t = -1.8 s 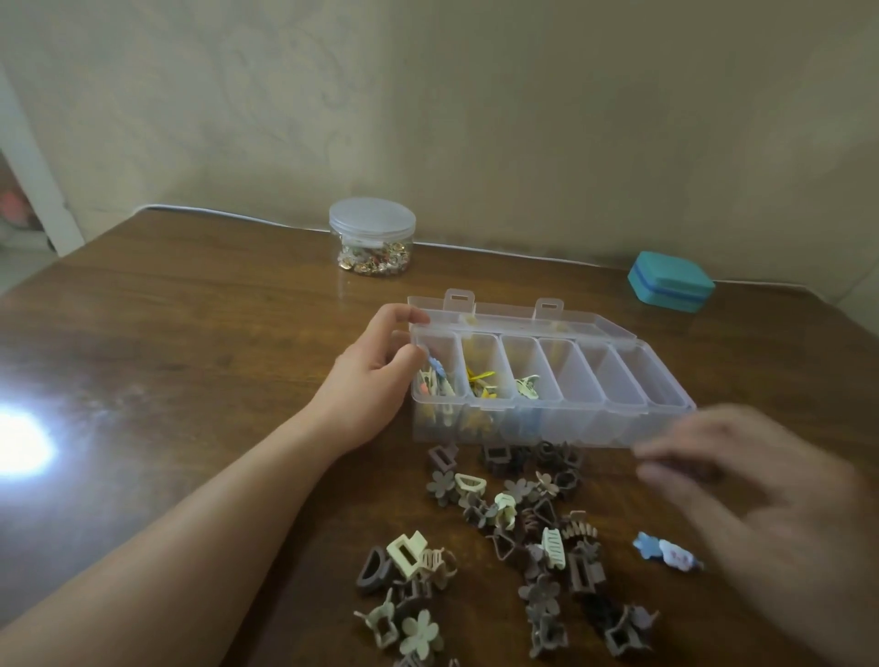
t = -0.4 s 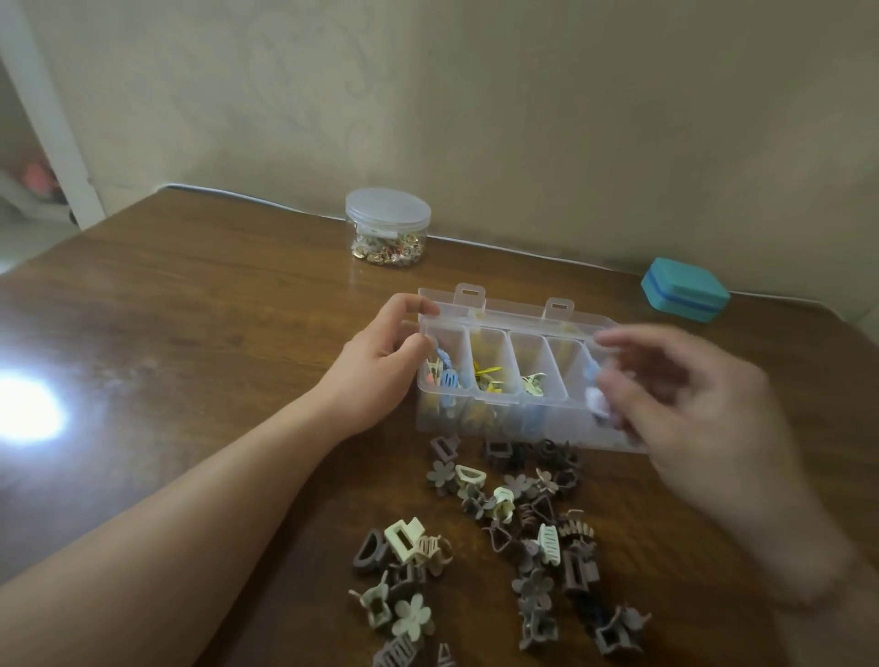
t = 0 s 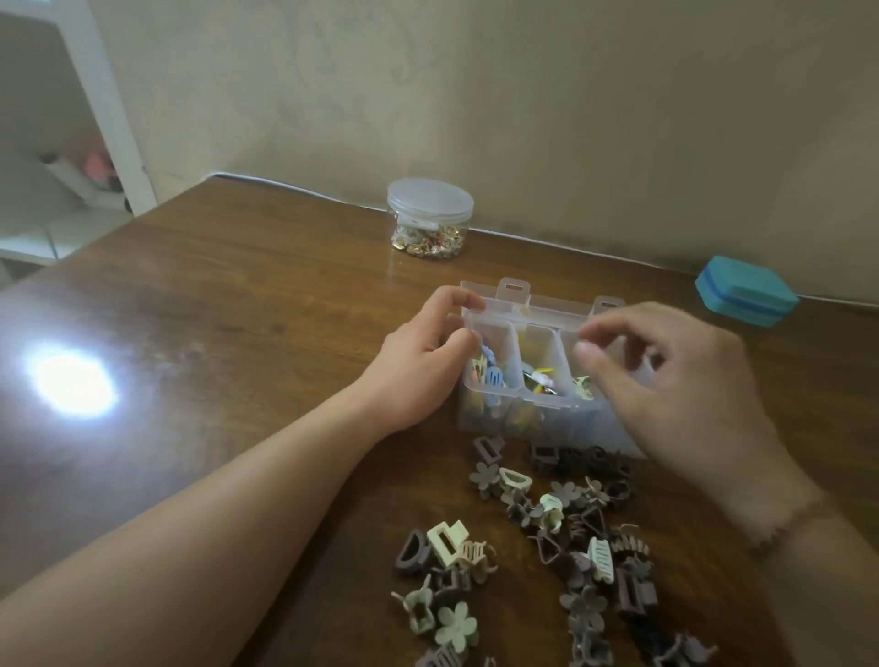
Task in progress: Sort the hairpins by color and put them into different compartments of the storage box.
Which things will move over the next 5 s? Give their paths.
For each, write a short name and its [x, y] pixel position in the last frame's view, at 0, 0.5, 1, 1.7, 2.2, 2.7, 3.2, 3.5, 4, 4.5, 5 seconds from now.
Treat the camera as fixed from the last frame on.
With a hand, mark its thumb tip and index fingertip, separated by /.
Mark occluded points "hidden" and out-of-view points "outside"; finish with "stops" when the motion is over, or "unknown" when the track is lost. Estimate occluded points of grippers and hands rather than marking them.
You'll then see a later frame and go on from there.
dark triangular claw clip: [592, 523] [595, 523] [620, 395] [620, 395] hidden hidden hidden hidden hidden hidden hidden
small dark round claw clip: [617, 488] [617, 488] [617, 488] [639, 412] hidden hidden hidden hidden hidden hidden hidden
small brown claw clip: [624, 463] [624, 463] [624, 463] [624, 463] [622, 460] [618, 467] [611, 387] hidden hidden hidden hidden
beige flower claw clip: [595, 492] [595, 492] [595, 492] [595, 492] [595, 492] [595, 492] [595, 492] [587, 478] [617, 387] hidden hidden
left hand: [474, 333]/[489, 305] [450, 327]/[472, 304] [455, 326]/[477, 305] [452, 327]/[474, 304] [442, 319]/[467, 302] stops
right hand: [575, 348]/[567, 341] [569, 546]/[530, 471] [646, 391]/[629, 366] [655, 437]/[655, 431] [597, 455]/[586, 411] [592, 459]/[600, 452] [620, 398]/[617, 375] [595, 473]/[585, 464] [636, 409]/[624, 388] [572, 458]/[555, 410] [607, 468]/[596, 450]

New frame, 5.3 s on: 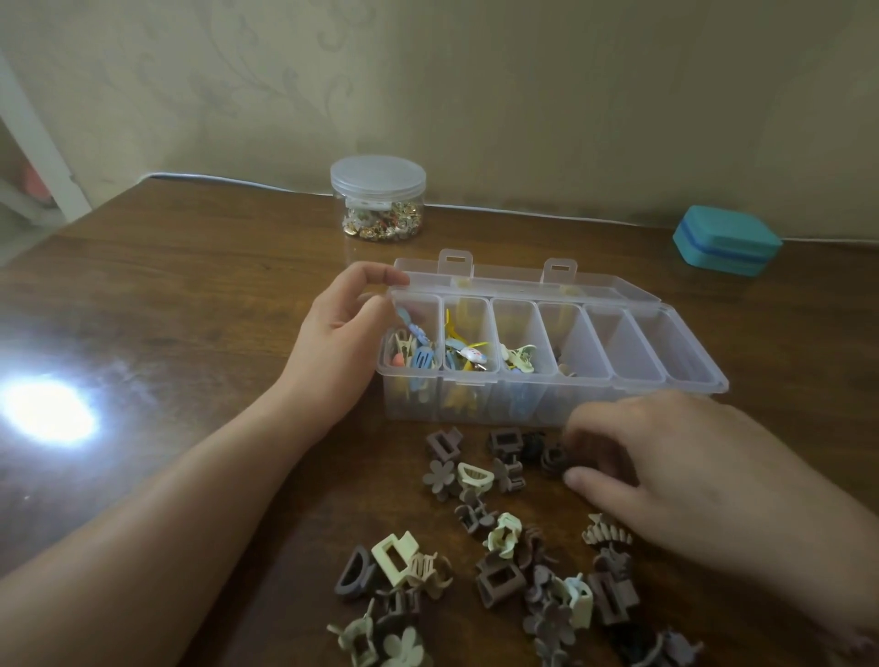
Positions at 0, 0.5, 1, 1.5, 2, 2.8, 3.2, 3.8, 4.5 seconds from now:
small dark brown claw clip: [555, 458] [548, 443] [575, 361] [575, 361] [575, 361] hidden hidden hidden hidden
small black claw clip: [534, 444] [537, 447] [560, 352] [560, 352] [560, 352] hidden hidden hidden hidden
beige toothed claw clip: [606, 531] [606, 531] [606, 531] [598, 532] [590, 331] [566, 363] stops
small taupe claw clip: [510, 474] [510, 474] [510, 474] [510, 474] [510, 474] [510, 474] [527, 471] [571, 344] hidden
small dark square claw clip: [505, 443] [505, 443] [505, 443] [505, 443] [505, 443] [505, 443] [515, 443] [521, 444] [578, 374]
right hand: [551, 465]/[543, 439] [561, 452]/[549, 430] [595, 355]/[586, 333] [571, 531]/[556, 487] [603, 346]/[591, 325] [559, 416]/[547, 397] [534, 490]/[508, 475] [602, 386]/[581, 368] [575, 407]/[556, 369]

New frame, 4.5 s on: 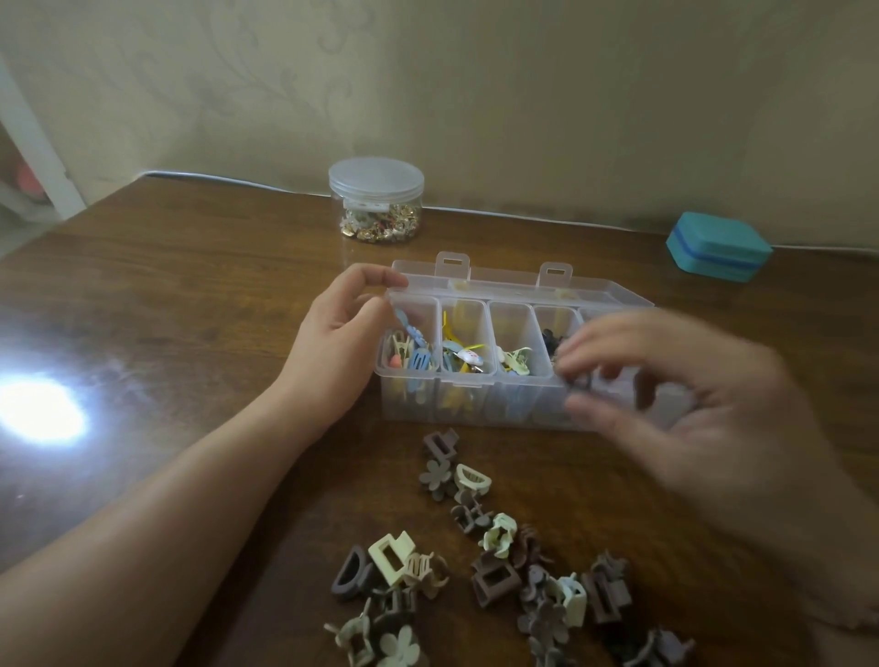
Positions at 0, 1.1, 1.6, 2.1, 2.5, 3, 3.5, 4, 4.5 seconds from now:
small dark square claw clip: [574, 377] [558, 344] stops
small cream flower claw clip: [499, 535] [506, 536] [624, 337] hidden hidden hidden hidden hidden hidden
small gray flower claw clip: [471, 516] [471, 516] [471, 516] [477, 513] [632, 330] hidden hidden hidden hidden
small reddish brown claw clip: [526, 546] [526, 546] [526, 546] [526, 546] [526, 546] [520, 566] [634, 340] hidden hidden
small gray-brown claw clip: [610, 565] [610, 565] [610, 565] [610, 565] [610, 565] [610, 565] [610, 565] [636, 557] hidden
right hand: [571, 409]/[552, 372] [521, 546]/[457, 520] [619, 338]/[613, 324] [483, 526]/[447, 504] [636, 342]/[633, 324] [532, 556]/[494, 561] [634, 359]/[621, 335] [627, 594]/[565, 568] [614, 361]/[613, 333]

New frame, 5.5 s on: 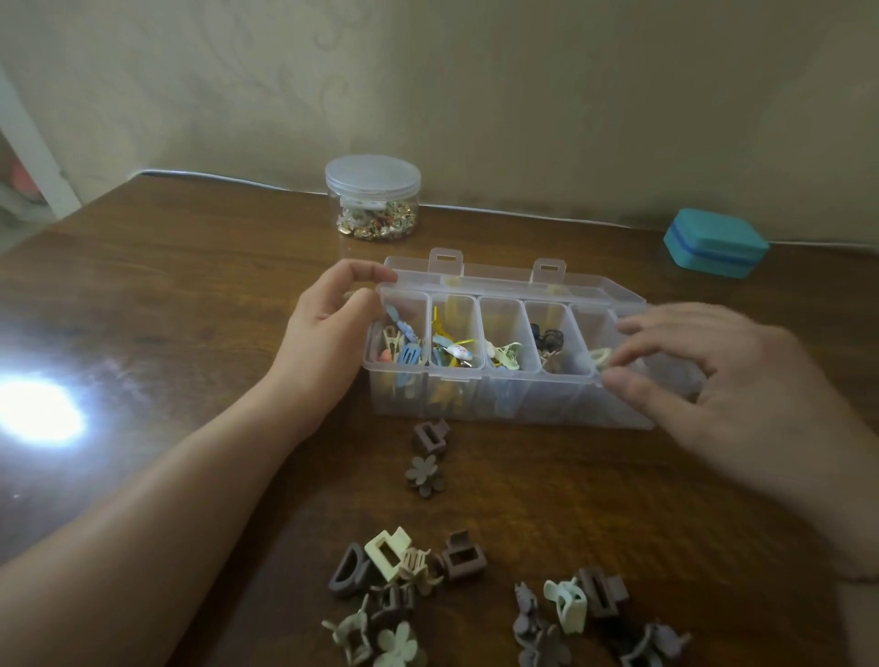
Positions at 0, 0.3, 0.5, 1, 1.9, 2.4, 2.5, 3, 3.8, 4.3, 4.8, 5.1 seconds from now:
small taupe flower claw clip: [423, 473] [423, 473] [421, 470] [528, 422] hidden hidden hidden hidden hidden hidden hidden hidden
small mauve rectangular claw clip: [431, 436] [431, 436] [431, 436] [431, 436] [488, 484] [538, 483] [568, 451] [602, 359] hidden hidden hidden hidden
brown square claw clip: [463, 556] [463, 556] [463, 556] [463, 556] [463, 556] [463, 556] [463, 556] [463, 556] [605, 359] [601, 360] hidden hidden
tan ribbed claw clip: [420, 568] [420, 568] [420, 568] [420, 568] [420, 568] [420, 568] [420, 568] [420, 568] [420, 568] [429, 592] [608, 329] [611, 367]
right hand: [597, 365]/[603, 359] [493, 459]/[441, 445] [471, 477]/[403, 477] [546, 427]/[534, 419] [480, 507]/[438, 473] [547, 491]/[510, 492] [566, 457]/[527, 452] [468, 536]/[457, 499] [612, 338]/[616, 351] [444, 636]/[397, 585] [594, 351]/[574, 297] [609, 367]/[590, 336]

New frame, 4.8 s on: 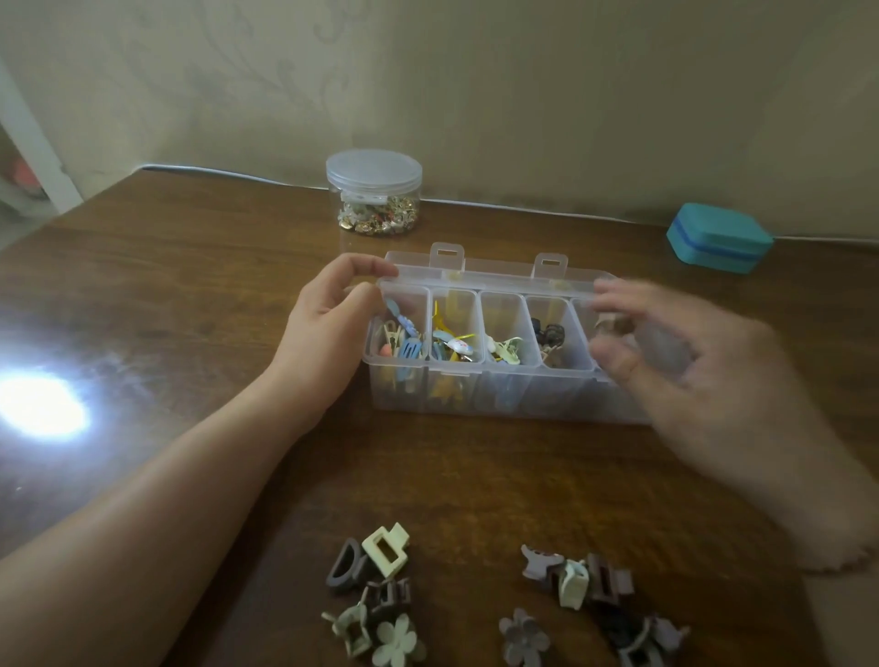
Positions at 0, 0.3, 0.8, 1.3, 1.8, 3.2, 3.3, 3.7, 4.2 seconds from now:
clear compartment storage box: [529, 349] [529, 349] [529, 349] [529, 349] [529, 349] [529, 349] [529, 349] [510, 344] [475, 339]
tan ribbed claw clip: [610, 323] [549, 325] stops
gray claw clip: [541, 562] [541, 562] [540, 518] hidden hidden hidden hidden hidden hidden
pale mint claw clip: [573, 582] [573, 582] [573, 582] [573, 582] [566, 547] hidden hidden hidden hidden
cream square claw clip: [386, 549] [386, 549] [386, 549] [386, 549] [386, 549] [379, 539] [421, 541] [569, 371] hidden
left hand: [376, 298]/[399, 274] [376, 295]/[400, 273] [372, 295]/[398, 272] [375, 296]/[399, 272] [372, 296]/[398, 273] [374, 300]/[401, 276] [375, 301]/[402, 275] [366, 325]/[392, 272] [332, 292]/[347, 246]
right hand: [595, 345]/[575, 291] [610, 360]/[592, 330] [519, 547]/[504, 525] [639, 307]/[620, 296] [541, 576]/[528, 529] [454, 585]/[375, 549] [456, 566]/[400, 536] [569, 409]/[557, 355] [611, 352]/[610, 340]

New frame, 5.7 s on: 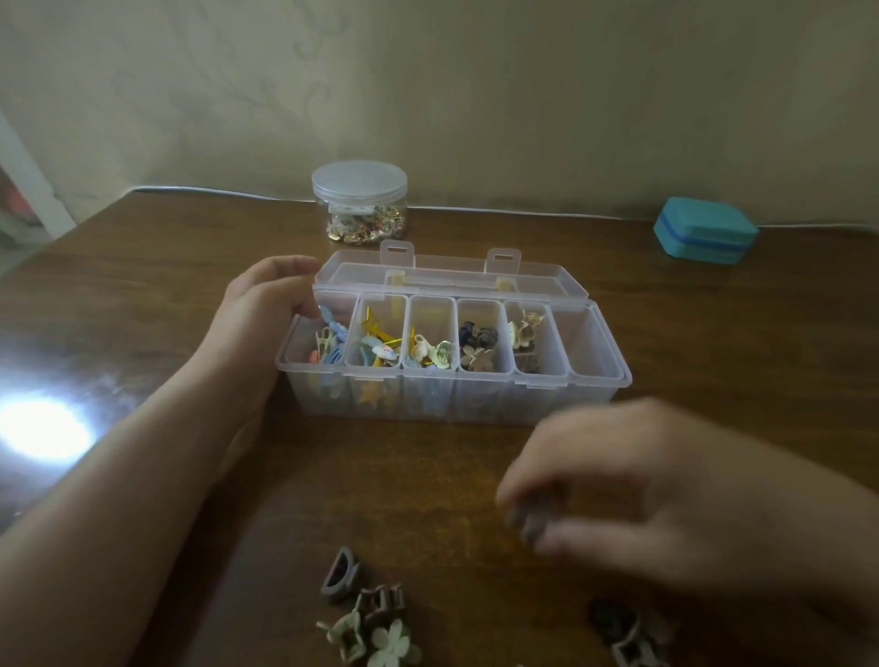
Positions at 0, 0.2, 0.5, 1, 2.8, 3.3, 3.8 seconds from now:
large gray flower claw clip: [530, 518] [603, 314] hidden hidden hidden hidden hidden
dark brown square claw clip: [383, 601] [383, 601] [383, 601] [385, 601] [575, 304] hidden hidden
olive flower claw clip: [345, 634] [345, 634] [345, 634] [345, 634] [345, 634] [345, 634] [364, 568]
right hand: [527, 535]/[484, 494] [599, 341]/[590, 299] [592, 359]/[575, 307] [409, 645]/[355, 631] [581, 368]/[560, 327] unknown

